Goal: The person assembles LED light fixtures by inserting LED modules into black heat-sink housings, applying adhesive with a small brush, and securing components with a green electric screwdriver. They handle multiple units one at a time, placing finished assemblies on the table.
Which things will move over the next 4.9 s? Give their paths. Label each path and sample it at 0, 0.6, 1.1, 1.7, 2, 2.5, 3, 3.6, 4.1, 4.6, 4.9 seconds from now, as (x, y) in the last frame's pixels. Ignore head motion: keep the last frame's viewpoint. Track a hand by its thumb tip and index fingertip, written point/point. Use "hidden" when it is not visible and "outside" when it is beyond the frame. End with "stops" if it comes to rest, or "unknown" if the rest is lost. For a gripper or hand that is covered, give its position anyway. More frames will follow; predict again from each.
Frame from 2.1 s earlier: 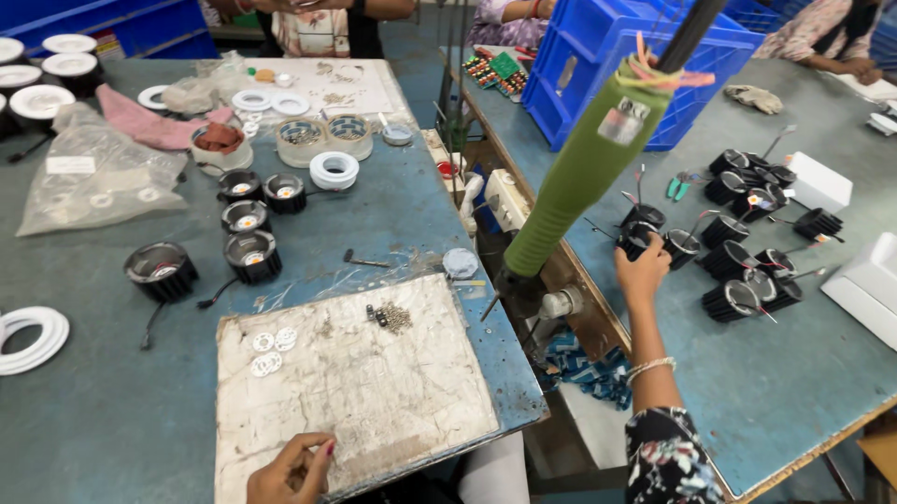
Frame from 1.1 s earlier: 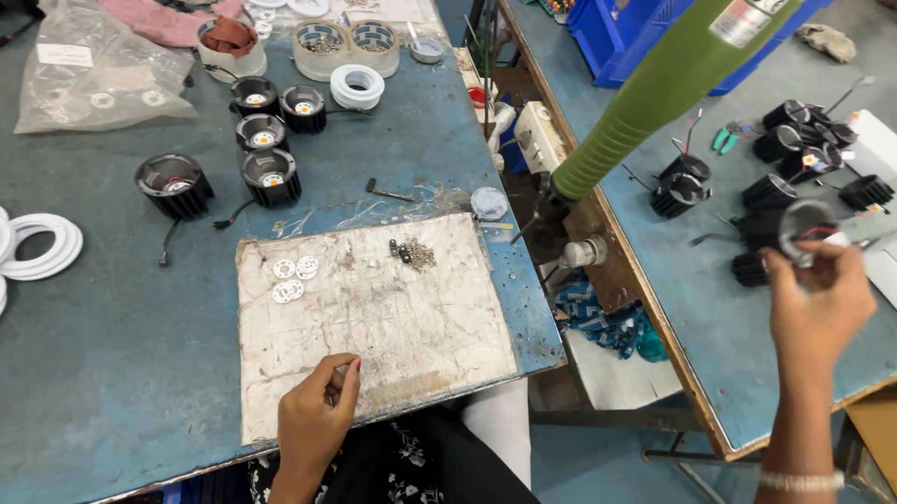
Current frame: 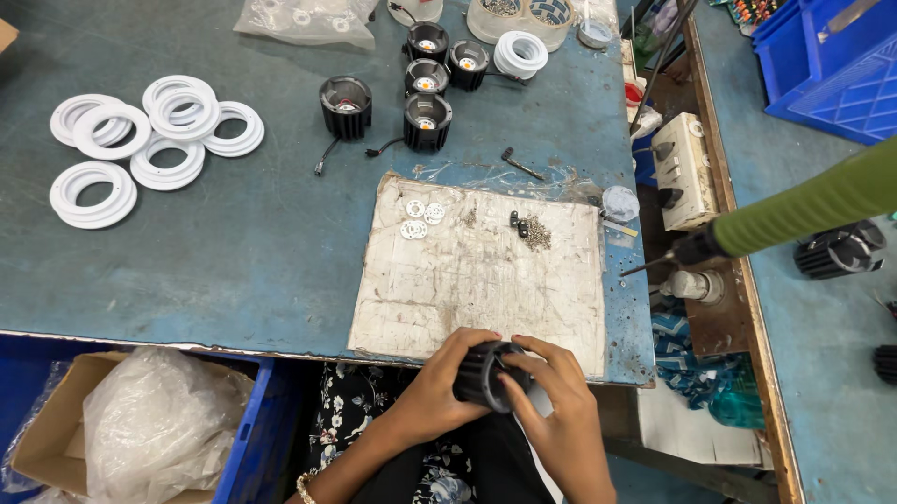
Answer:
black finned heat-sink housing: (491, 375) (493, 328) (498, 337) (502, 348) (490, 350) (495, 347) (496, 352) (496, 349) (499, 350) (498, 344) (490, 346)
small square LED chip: hidden (523, 328) (522, 329) (528, 329) (514, 341) (512, 342) (510, 337) (509, 343) (519, 346) (542, 348) (534, 335)
left hand: (503, 408)/(495, 340) (489, 369)/(493, 295) (497, 379)/(507, 287) (498, 387)/(507, 304) (510, 373)/(494, 321) (514, 369)/(512, 321) (495, 351)/(509, 313) (492, 345)/(495, 316) (500, 358)/(500, 307) (508, 390)/(503, 293) (519, 378)/(497, 305)
right hand: (508, 384)/(512, 362) (536, 335)/(534, 323) (529, 335)/(527, 324) (535, 342)/(528, 319) (525, 354)/(520, 336) (522, 359)/(515, 336) (516, 354)/(519, 329) (510, 359)/(518, 333) (522, 358)/(526, 338) (542, 355)/(544, 344) (537, 346)/(539, 336)

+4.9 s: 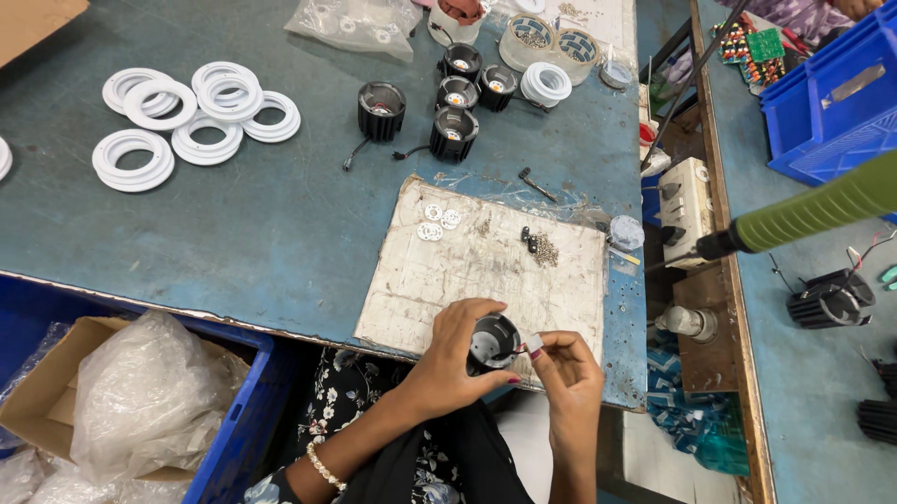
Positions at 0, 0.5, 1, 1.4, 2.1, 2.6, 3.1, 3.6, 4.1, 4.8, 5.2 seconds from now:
black finned heat-sink housing: (491, 344) (485, 345) (488, 346) (486, 345) (484, 347) (484, 351) (485, 340) (484, 341) (485, 344) (483, 326) (483, 326)
small square LED chip: (533, 342) (512, 336) (509, 334) (511, 332) (510, 329) (506, 327) (504, 332) (499, 329) (496, 329) (496, 314) (492, 308)
left hand: (514, 379)/(501, 306) (497, 349)/(513, 325) (497, 345)/(501, 337) (497, 342)/(501, 338) (497, 339)/(501, 336) (490, 334)/(494, 334) (489, 341)/(493, 341) (490, 338)/(484, 337) (485, 338)/(482, 342) (485, 327)/(482, 326) (480, 321)/(479, 321)
right hand: (535, 352)/(537, 342) (519, 347)/(521, 331) (521, 346)/(517, 336) (515, 350)/(517, 334) (498, 354)/(500, 345) (497, 360)/(505, 324) (471, 371)/(502, 309) (508, 347)/(509, 332) (467, 379)/(501, 314) (469, 235)/(465, 212) (463, 216)/(460, 206)

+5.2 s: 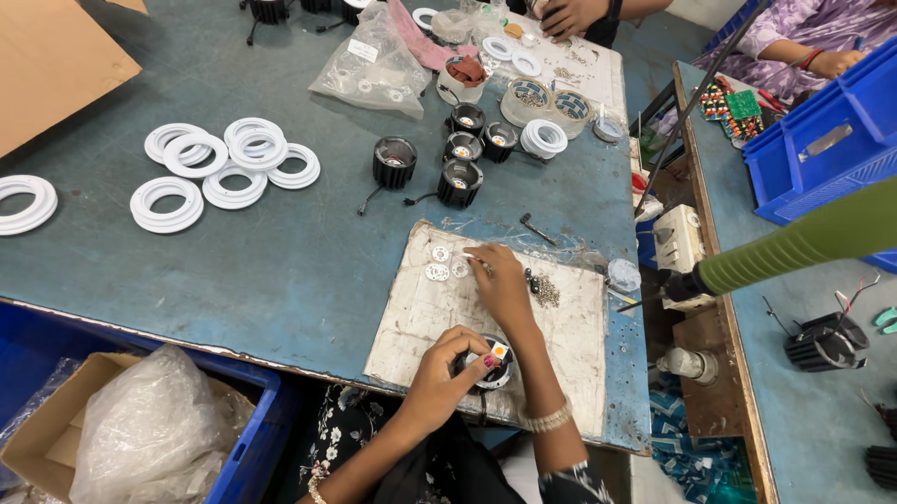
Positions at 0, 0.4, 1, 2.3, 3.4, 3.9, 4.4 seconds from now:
small square LED chip: (499, 351) (503, 347) (517, 362) (508, 368) (506, 366) (514, 370) (509, 373)
small white round LED holder: (464, 258) (531, 354) (519, 362) (508, 367) (506, 365) (514, 370) (509, 373)
left hand: (488, 364)/(487, 364) (493, 357)/(492, 357) (505, 368)/(505, 365) (497, 372)/(492, 366) (494, 366)/(496, 358) (498, 375)/(494, 340) (503, 376)/(489, 345)
right hand: (471, 263)/(468, 253) (533, 356)/(530, 341) (528, 362)/(525, 348) (517, 375)/(514, 365) (517, 375)/(515, 367) (525, 382)/(520, 378) (522, 386)/(519, 370)

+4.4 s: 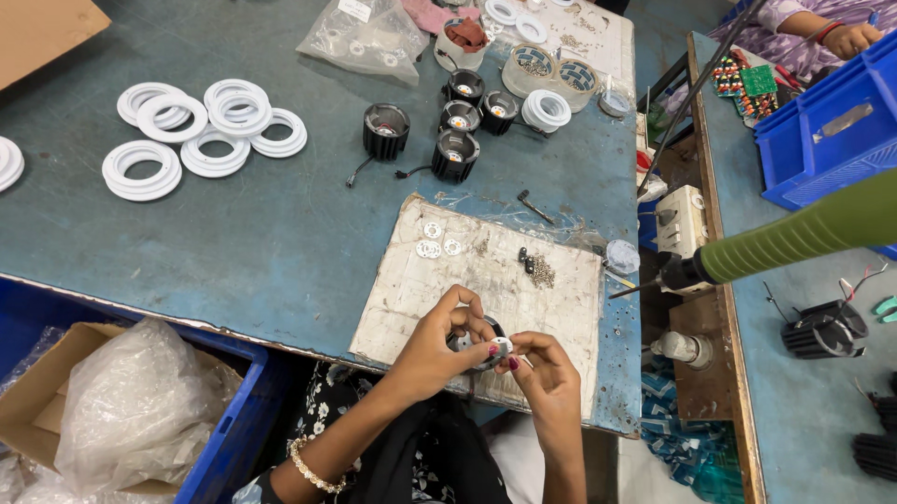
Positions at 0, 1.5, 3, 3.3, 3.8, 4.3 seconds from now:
thin paste applicator stick: (621, 280) (616, 279) (634, 267) (639, 261) (636, 269) (635, 268)
left hand: (494, 349)/(481, 318) (493, 355)/(499, 346) stops
right hand: (512, 360)/(510, 344) (625, 289)/(635, 284) (652, 262)/(644, 260) (660, 259)/(654, 254) (649, 271)/(647, 264) (650, 267)/(646, 264)

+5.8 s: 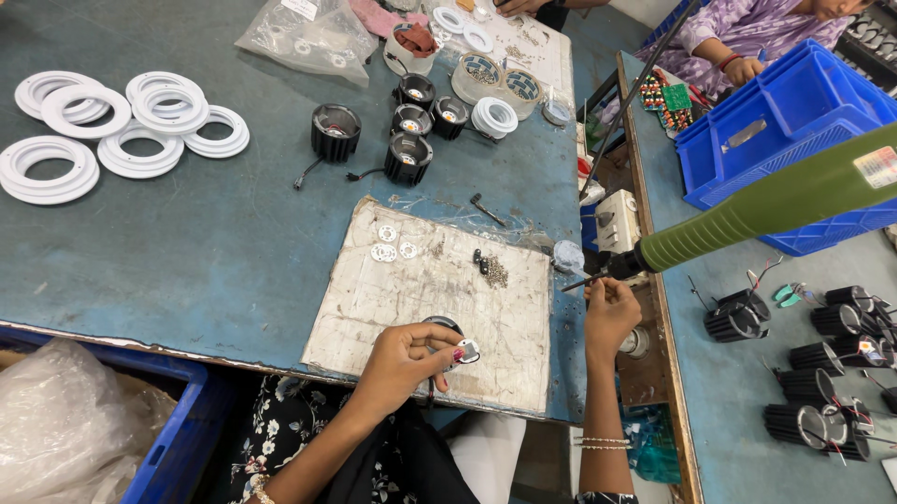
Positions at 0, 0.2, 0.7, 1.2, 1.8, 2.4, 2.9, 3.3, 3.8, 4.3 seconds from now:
thin paste applicator stick: (575, 273) (577, 274) (574, 302) (505, 362) (484, 361) (485, 368) (502, 360) (563, 332) (579, 279) (578, 286)
right hand: (596, 280)/(596, 280) (593, 279)/(592, 279) (587, 313)/(582, 308) (522, 388)/(529, 377) (485, 389)/(492, 380) (489, 397)/(493, 385) (519, 385)/(523, 377) (578, 330)/(574, 326) (598, 278)/(595, 270) (515, 357)/(506, 338)

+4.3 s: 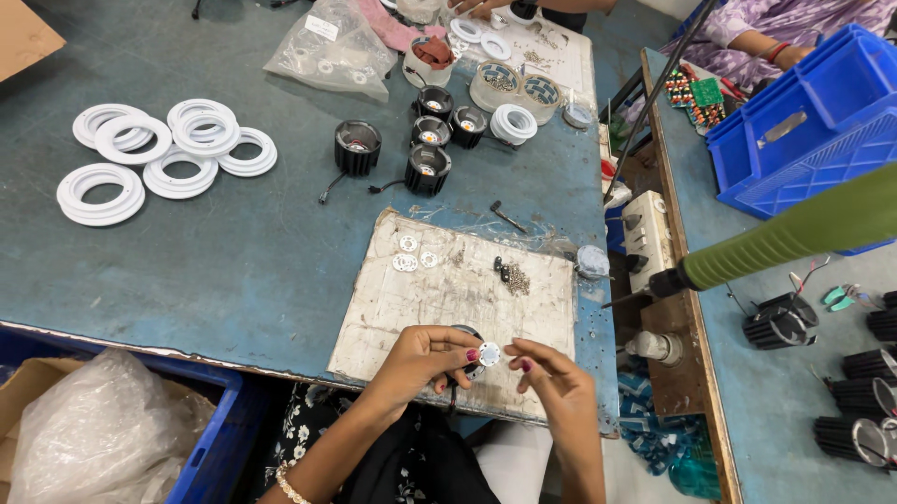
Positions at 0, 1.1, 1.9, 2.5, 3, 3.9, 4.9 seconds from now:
black finned heat-sink housing: (464, 351) (464, 351) (464, 351) (464, 351) (464, 351) (467, 368) (460, 389)
small square LED chip: (489, 354) (486, 357) (480, 359) (476, 351) (475, 351) (490, 365) (456, 389)
small white round LED holder: (489, 354) (486, 357) (480, 359) (476, 350) (475, 349) (490, 365) (456, 389)
left hand: (469, 353)/(479, 351) (469, 362)/(475, 343) (463, 372)/(467, 357) (464, 362)/(458, 356) (465, 356)/(462, 351) (481, 403)/(458, 315) (472, 419)/(448, 350)
right hand: (529, 362)/(520, 343) (501, 361)/(495, 350) (499, 358)/(487, 353) (488, 359)/(486, 346) (487, 356)/(485, 354) (502, 370)/(500, 364) (470, 389)/(471, 380)

